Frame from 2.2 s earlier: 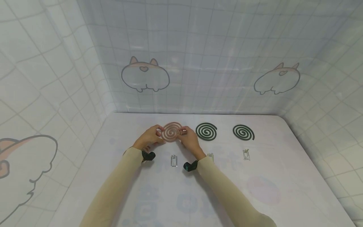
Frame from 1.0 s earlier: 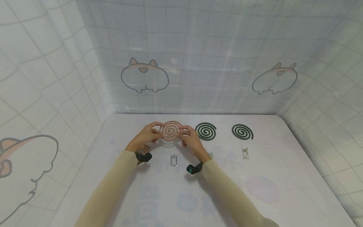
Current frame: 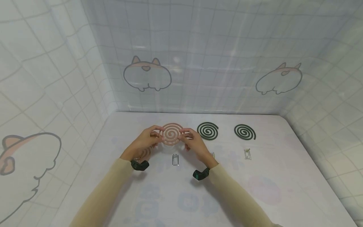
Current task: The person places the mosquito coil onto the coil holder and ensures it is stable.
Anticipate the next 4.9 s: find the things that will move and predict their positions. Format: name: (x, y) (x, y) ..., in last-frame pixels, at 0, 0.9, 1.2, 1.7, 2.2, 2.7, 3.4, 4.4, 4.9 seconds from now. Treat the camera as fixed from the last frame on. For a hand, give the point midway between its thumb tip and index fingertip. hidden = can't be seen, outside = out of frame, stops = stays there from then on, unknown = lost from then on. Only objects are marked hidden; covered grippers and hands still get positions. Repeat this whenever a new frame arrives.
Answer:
pinkish-brown spiral mosquito coil: (172, 134) (173, 145) (174, 143) (172, 143) (171, 144) (173, 148) (173, 150) (174, 154) (175, 154)
left hand: (159, 135) (160, 144) (161, 143) (159, 143) (157, 141) (160, 143) (159, 150) (161, 152) (162, 151)
right hand: (174, 135) (173, 139) (174, 137) (175, 138) (175, 144) (176, 146) (177, 148) (178, 154) (178, 155)

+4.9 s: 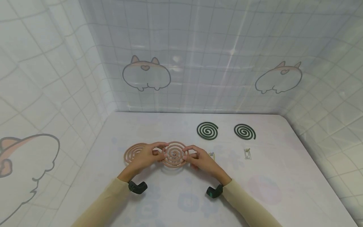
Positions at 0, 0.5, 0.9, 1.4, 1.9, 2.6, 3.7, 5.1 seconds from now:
left hand: (162, 151) (163, 153) (162, 153) (162, 154) (162, 155) (161, 155) (162, 156) (162, 162)

